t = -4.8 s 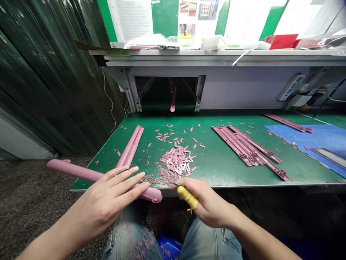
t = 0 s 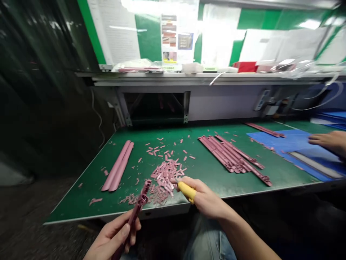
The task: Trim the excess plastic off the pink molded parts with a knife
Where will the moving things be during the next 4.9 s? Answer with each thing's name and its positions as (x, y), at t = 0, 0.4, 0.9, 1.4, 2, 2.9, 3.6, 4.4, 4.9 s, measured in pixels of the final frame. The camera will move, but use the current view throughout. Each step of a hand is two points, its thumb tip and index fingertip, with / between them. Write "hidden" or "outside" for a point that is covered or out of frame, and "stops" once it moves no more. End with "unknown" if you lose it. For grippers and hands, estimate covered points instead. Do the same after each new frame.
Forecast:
small knife: (176, 183) (155, 213) (157, 216) (156, 211) (187, 160) (155, 193) (151, 220) (173, 156) (159, 180)
long pink molded part: hidden (123, 238) (126, 239) (96, 227) (124, 221) (143, 245) (132, 224) (147, 220) (142, 237)
right hand: (178, 184)/(170, 186) (161, 223)/(150, 206) (160, 225)/(150, 206) (158, 223)/(148, 201) (183, 165)/(182, 153) (149, 204)/(163, 202) (150, 232)/(147, 212) (173, 165)/(169, 163) (149, 190)/(164, 185)

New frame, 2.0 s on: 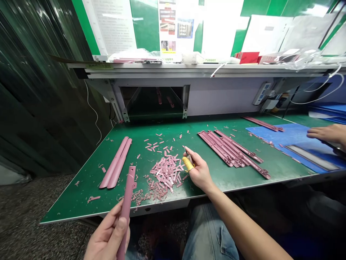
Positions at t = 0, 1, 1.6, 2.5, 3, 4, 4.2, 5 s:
small knife: (188, 155) (156, 188) (152, 216) (174, 151) (160, 175) (159, 173) (161, 170) (159, 177)
long pink molded part: (125, 217) (145, 240) (133, 219) (148, 215) (144, 232) (136, 219) (145, 215) (145, 218)
left hand: (127, 215)/(127, 200) (149, 198)/(152, 198) (133, 174)/(137, 175) (157, 198)/(154, 187) (151, 199)/(151, 190) (142, 184)/(144, 176) (147, 195)/(150, 185) (148, 203)/(151, 191)
right hand: (184, 160)/(183, 148) (150, 200)/(164, 197) (153, 227)/(149, 207) (174, 161)/(170, 158) (150, 185)/(165, 181) (157, 183)/(153, 186) (153, 174)/(161, 183) (153, 184)/(164, 191)

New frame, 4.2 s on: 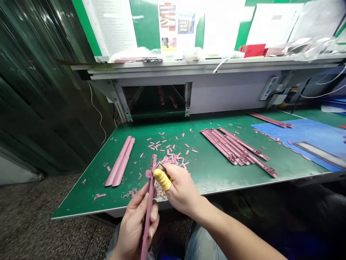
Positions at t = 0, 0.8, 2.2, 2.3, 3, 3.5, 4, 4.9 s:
small knife: (164, 169) (162, 176) (172, 202) (152, 236) (160, 222) (154, 228) (155, 217) (156, 210)
long pink molded part: (148, 213) (148, 216) (53, 202) (83, 194) (99, 190) (80, 203) (63, 239) (124, 247)
left hand: (150, 194)/(153, 183) (151, 202)/(154, 189) (26, 196)/(51, 175) (61, 175)/(80, 163) (119, 228)/(147, 212) (115, 234)/(141, 214) (117, 234)/(136, 212) (138, 246)/(143, 211)
right hand: (156, 173)/(164, 182) (156, 182)/(167, 189) (159, 223)/(156, 214) outside/(143, 234) (156, 242)/(161, 224) (157, 222)/(167, 227) (155, 214)/(163, 217) (154, 210)/(163, 213)

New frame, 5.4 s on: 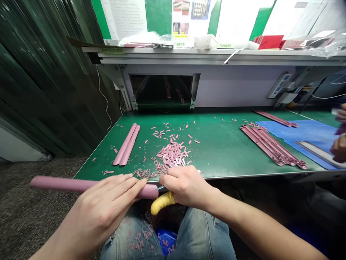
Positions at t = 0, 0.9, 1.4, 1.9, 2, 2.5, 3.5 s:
small knife: (162, 187) (174, 180) (173, 183) (157, 214) (154, 208) (158, 226) (159, 211)
long pink molded part: (92, 186) (130, 197) (162, 180) (136, 177) (139, 178) (140, 178) (142, 173)
left hand: (129, 200)/(146, 184) (144, 173)/(138, 156) (151, 163)/(157, 163) (132, 157)/(141, 156) (136, 155)/(145, 154) (136, 154)/(149, 152) (149, 152)/(150, 151)
right hand: (154, 199)/(168, 187) (156, 207)/(158, 187) (158, 189)/(157, 187) (153, 235)/(159, 218) (146, 248)/(158, 218) (150, 244)/(158, 224) (161, 226)/(153, 210)

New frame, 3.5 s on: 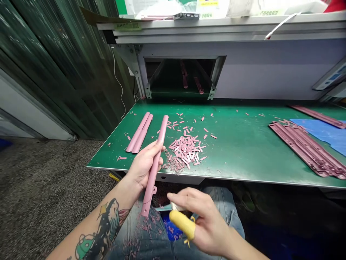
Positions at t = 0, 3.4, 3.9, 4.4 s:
small knife: (171, 207) (185, 158) (195, 164) (199, 169)
long pink molded part: (155, 165) (259, 135) stops
long pink molded part: (198, 84) hidden hidden (152, 187)
right hand: (173, 224)/(164, 205) (188, 164)/(181, 157) (194, 178)/(184, 166) (203, 164)/(188, 171)

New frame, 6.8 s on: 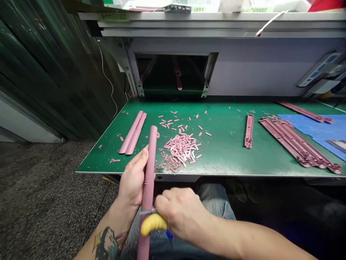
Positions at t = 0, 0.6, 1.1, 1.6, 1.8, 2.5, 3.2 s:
small knife: (150, 212) (173, 162) (170, 134) (141, 236) (151, 244) (166, 148) (170, 150)
long pink molded part: (152, 189) (143, 183) (153, 183) (143, 174) (137, 174) (153, 197) (147, 187)
right hand: (156, 215)/(163, 213) (167, 173)/(174, 171) (161, 144)/(175, 143) (149, 234)/(158, 226) (147, 250)/(162, 233) (158, 158)/(170, 158) (160, 168)/(170, 163)

